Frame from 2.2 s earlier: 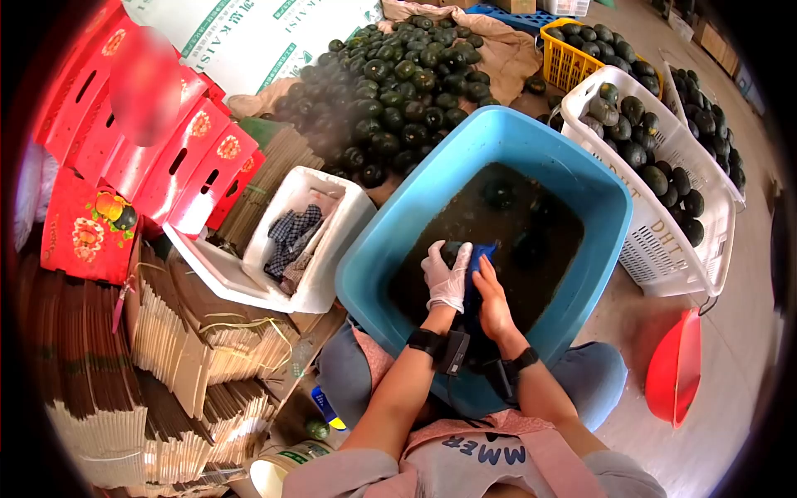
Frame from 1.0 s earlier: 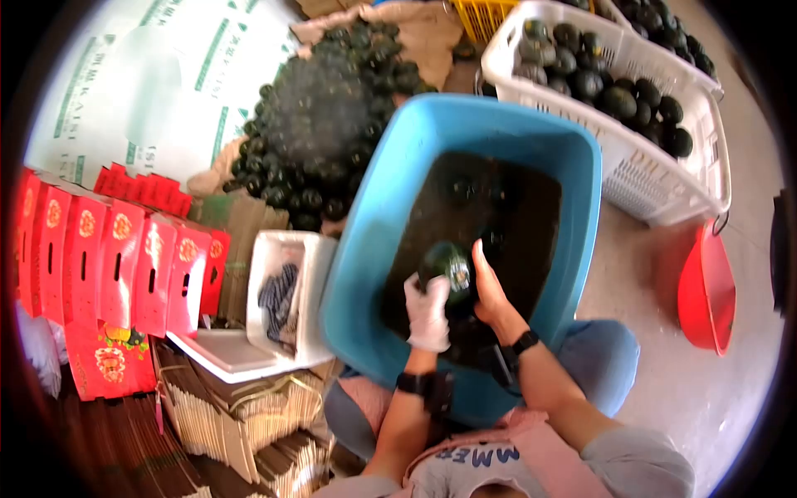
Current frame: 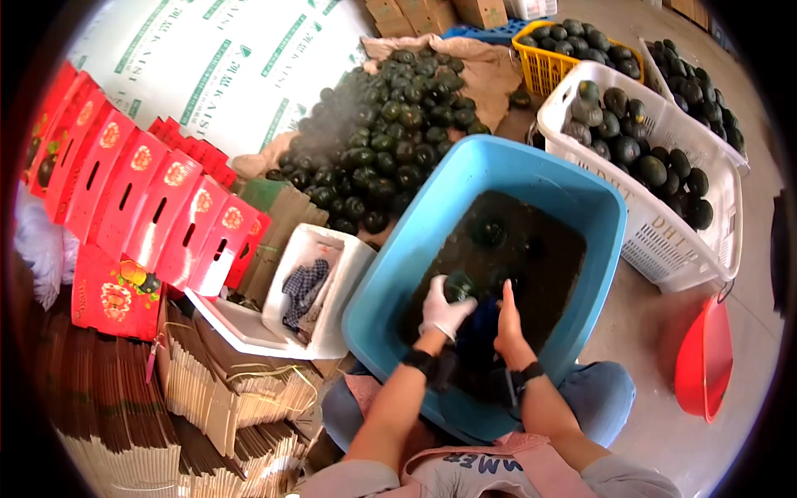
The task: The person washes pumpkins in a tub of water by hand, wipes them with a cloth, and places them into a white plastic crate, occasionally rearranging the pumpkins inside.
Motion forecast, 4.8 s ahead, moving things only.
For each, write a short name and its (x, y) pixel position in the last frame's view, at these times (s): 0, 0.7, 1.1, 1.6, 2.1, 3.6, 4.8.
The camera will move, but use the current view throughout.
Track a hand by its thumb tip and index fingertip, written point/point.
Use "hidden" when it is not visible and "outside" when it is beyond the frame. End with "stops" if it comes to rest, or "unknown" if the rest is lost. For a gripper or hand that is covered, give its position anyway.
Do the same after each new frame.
blue cloth: (483, 317) hidden hidden (517, 223) (491, 236) (478, 312) hidden
dark green pumpkin: (488, 232) (474, 218) (490, 236) (501, 241) (463, 246) (475, 347) hidden
left hand: (472, 297)/(449, 275) (501, 224)/(479, 200) (501, 236)/(481, 228) (509, 235)/(507, 227) (474, 244)/(447, 234) (461, 326)/(473, 318) (441, 305)/(419, 307)
right hand: (504, 281)/(484, 289) (510, 296)/(529, 298) (528, 266)/(520, 274) (518, 223)/(509, 226) (481, 233)/(477, 242) (494, 297)/(471, 310) (503, 298)/(512, 294)

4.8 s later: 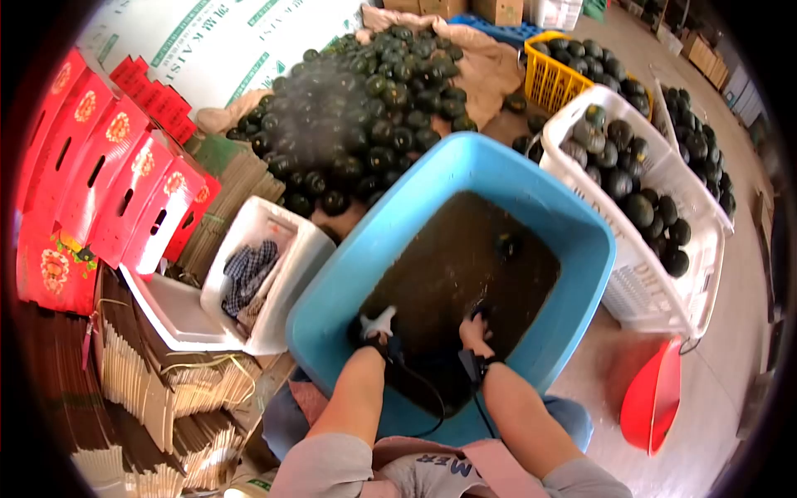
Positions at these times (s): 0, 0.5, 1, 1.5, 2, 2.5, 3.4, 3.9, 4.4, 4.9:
blue cloth: hidden (456, 304) (443, 322) (458, 329) (470, 336) (429, 331) (487, 347) (475, 367) (444, 379) (491, 336)
dark green pumpkin: (369, 331) (433, 313) (429, 351) (425, 353) (429, 343) (424, 356) (445, 353) (447, 369) (435, 334) (312, 62)
left hand: (396, 309)/(371, 306) (440, 294)/(426, 288) (434, 343)/(431, 325) (383, 332)/(417, 323) (462, 353)/(400, 307) (418, 321)/(434, 316) (438, 362)/(415, 327) (448, 393)/(444, 335) (431, 313)/(430, 307) (460, 298)/(440, 278)
right hand: (463, 313)/(473, 308) (446, 300)/(441, 294) (445, 330)/(439, 316) (475, 322)/(441, 317) (454, 325)/(456, 323) (419, 352)/(422, 336) (488, 332)/(460, 319) (487, 322)/(441, 338) (465, 339)/(434, 341) (487, 327)/(492, 333)

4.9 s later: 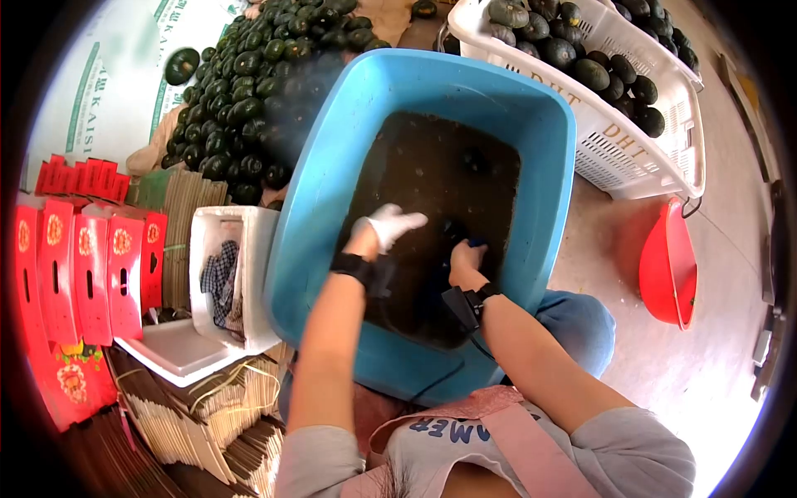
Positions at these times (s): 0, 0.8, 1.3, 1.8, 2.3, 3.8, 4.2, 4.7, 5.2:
blue cloth: (473, 245) (420, 207) (391, 264) (429, 235) (426, 306) hidden (409, 254) (455, 266) (430, 277)
green pumpkin with yellow patch: (453, 232) (407, 232) (390, 303) (434, 301) (411, 277) (412, 222) (421, 297) (434, 302) (423, 301)
left hand: (421, 218)/(397, 204) (418, 233)/(399, 208) (372, 267)/(388, 263) (397, 270)/(409, 252) (426, 266)/(388, 241) (409, 200)/(416, 201) (414, 261)/(424, 254) (396, 256)/(393, 253) (394, 268)/(424, 262)
right hand: (465, 237)/(474, 241) (432, 196)/(401, 207) (381, 296)/(379, 268) (457, 219)/(422, 235) (426, 249)/(394, 259) (418, 213)/(414, 214) (408, 265)/(406, 254) (443, 254)/(424, 274) (439, 249)/(429, 253)

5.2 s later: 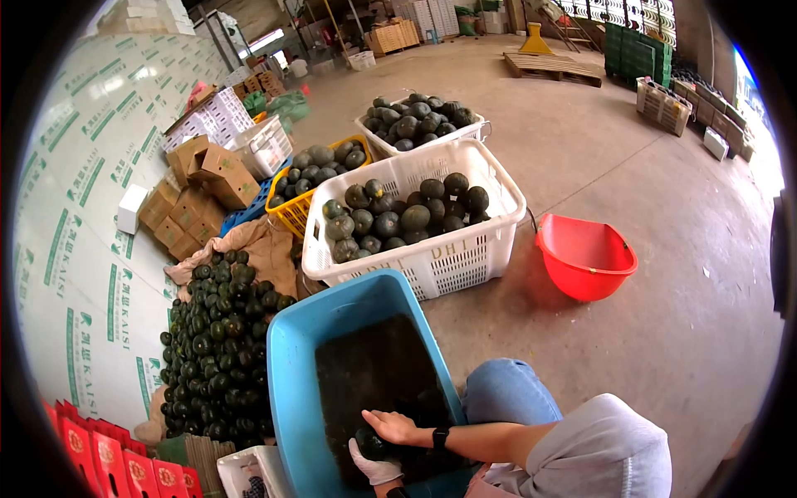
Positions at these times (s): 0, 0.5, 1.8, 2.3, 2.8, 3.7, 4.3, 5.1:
blue cloth: (373, 427) (366, 441) (363, 420) (386, 450) (387, 399) (342, 451) hidden hidden
green pumpkin with yellow patch: (372, 441) (368, 451) (371, 435) (345, 442) (332, 448) (328, 455) (378, 445) (388, 448)
left hand: (351, 434)/(366, 422) (340, 441)/(365, 429) (382, 431)/(351, 425) (364, 440)/(307, 437) (357, 450)/(293, 441) (341, 451)/(312, 442) (391, 455)/(336, 427) (387, 452)/(350, 437)
right hand: (364, 409)/(371, 417) (370, 460)/(365, 449) (366, 410)/(357, 429) (367, 420)/(359, 444) (386, 426)/(382, 409) (355, 450)/(335, 436) (368, 421)/(362, 431) (374, 429)/(374, 443)

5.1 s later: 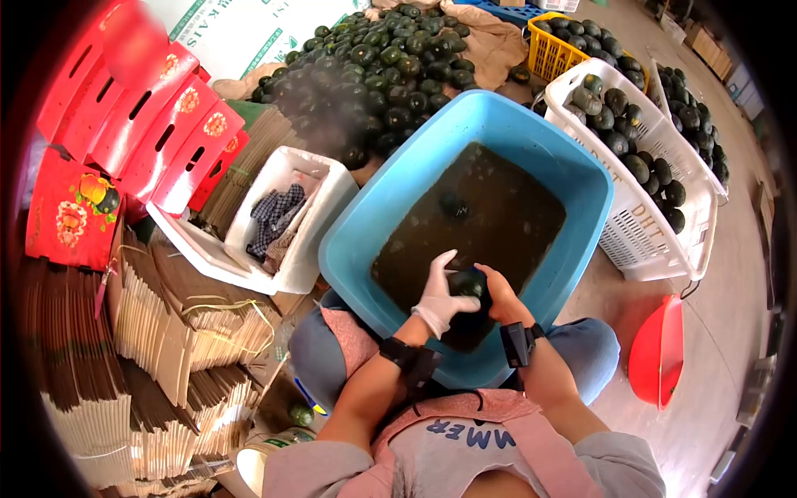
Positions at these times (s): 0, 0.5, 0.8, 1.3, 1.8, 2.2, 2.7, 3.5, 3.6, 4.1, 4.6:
blue cloth: hidden (472, 288) hidden hidden hidden hidden hidden (484, 224) (478, 211) (487, 231) (491, 245)
green pumpkin with yellow patch: (467, 288) outside hidden hidden hidden hidden hidden hidden hidden hidden hidden
dark green pumpkin: (455, 205) (455, 205) hidden hidden hidden (487, 246) (524, 253) (478, 240) (493, 248) (482, 239) (488, 242)
left hand: (470, 292)/(455, 244) (467, 163)/(449, 151) (470, 214)/(454, 197) (520, 223)/(503, 220) (497, 246)/(480, 232) (472, 218)/(476, 222) (511, 243)/(504, 217) (453, 220)/(465, 217) (465, 227)/(478, 215) (448, 212)/(456, 211) (451, 216)/(475, 215)
right hand: (473, 260)/(455, 270) (485, 268)/(493, 270) (478, 282)/(487, 283) (477, 273)/(481, 282) (499, 251)/(496, 257) (475, 233)/(473, 235) (534, 218)/(510, 219) (464, 253)/(466, 228) (480, 229)/(476, 216) (491, 230)/(480, 221) (508, 221)/(493, 233)

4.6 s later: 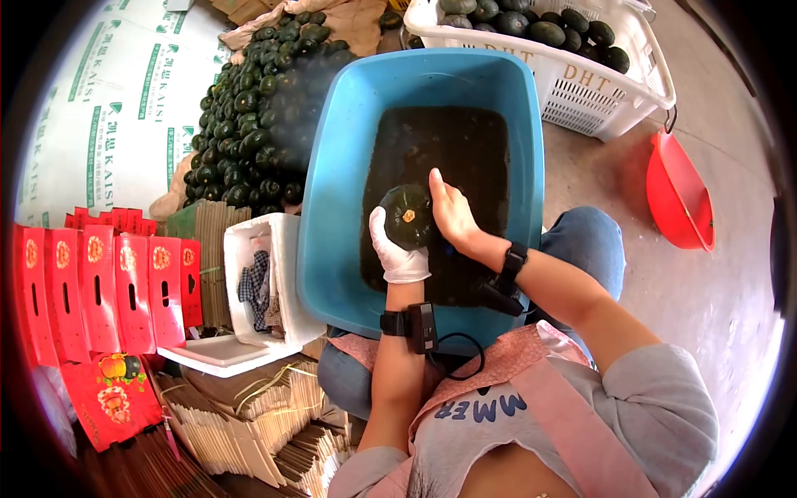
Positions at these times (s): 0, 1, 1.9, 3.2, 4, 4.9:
blue cloth: (425, 209) (447, 236) (478, 182) (443, 207) (425, 253) (379, 277)
dark green pumpkin: (407, 217) (406, 209) (211, 124) hidden hidden hidden
left hand: (373, 207)/(395, 190) (391, 201)/(400, 192) (290, 138)/(292, 125) (452, 251)/(438, 227) (419, 238)/(417, 237) (361, 272)/(360, 259)
right hand: (428, 175)/(428, 191) (413, 177)/(409, 190) (470, 130)/(477, 131) (454, 166)/(438, 176) (448, 270)/(444, 255) (408, 286)/(396, 255)

